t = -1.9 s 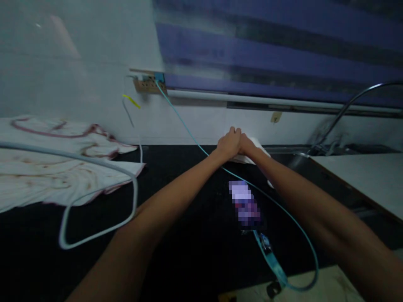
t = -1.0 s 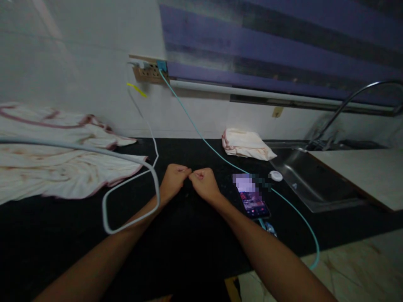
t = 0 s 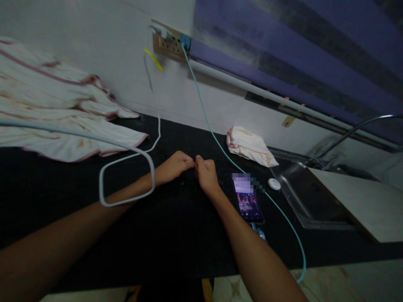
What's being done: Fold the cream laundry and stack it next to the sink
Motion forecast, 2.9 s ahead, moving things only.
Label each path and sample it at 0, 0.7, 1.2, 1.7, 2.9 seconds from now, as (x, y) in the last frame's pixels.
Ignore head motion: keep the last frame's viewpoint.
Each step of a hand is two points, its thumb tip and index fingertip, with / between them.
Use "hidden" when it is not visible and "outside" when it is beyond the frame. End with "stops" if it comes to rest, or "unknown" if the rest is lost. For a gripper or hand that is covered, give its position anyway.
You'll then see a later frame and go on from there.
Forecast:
left hand: (197, 165)/(183, 170) (196, 163)/(186, 172) (192, 162)/(183, 171) (187, 166)/(185, 172) (190, 162)/(184, 168)
right hand: (197, 155)/(200, 173) (192, 157)/(199, 174) (159, 187)/(183, 194) (184, 165)/(193, 178) (195, 157)/(195, 170)

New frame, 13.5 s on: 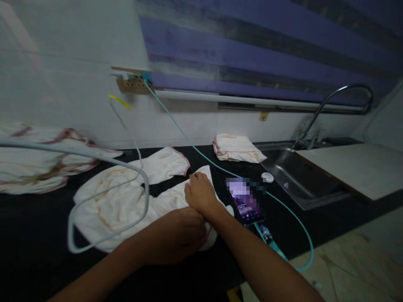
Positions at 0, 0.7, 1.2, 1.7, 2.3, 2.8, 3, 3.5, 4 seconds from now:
cream pants with pink trim: (148, 206) (154, 210) (164, 215) (169, 220) (165, 217) (162, 207) (161, 208) (159, 219) (164, 209)
right hand: (188, 184)/(189, 180) (191, 160)/(189, 158) (190, 171)/(189, 173) (201, 163)/(198, 171) (193, 166)/(191, 174) (179, 196)/(181, 194) (179, 200)/(181, 191) (186, 189)/(187, 181) (189, 186)/(191, 177)

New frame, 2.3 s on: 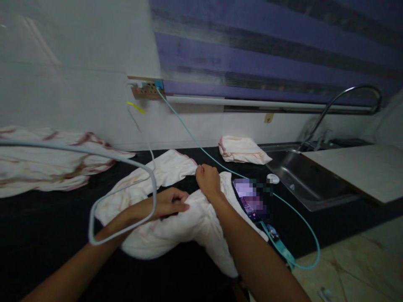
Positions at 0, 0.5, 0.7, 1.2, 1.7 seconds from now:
cream pants with pink trim: (176, 214) (173, 205) (172, 205) (172, 216) (174, 207)
right hand: (201, 167)/(200, 174) (189, 195)/(190, 193) (189, 198)/(190, 190) (195, 188)/(195, 181) (198, 186)/(199, 177)

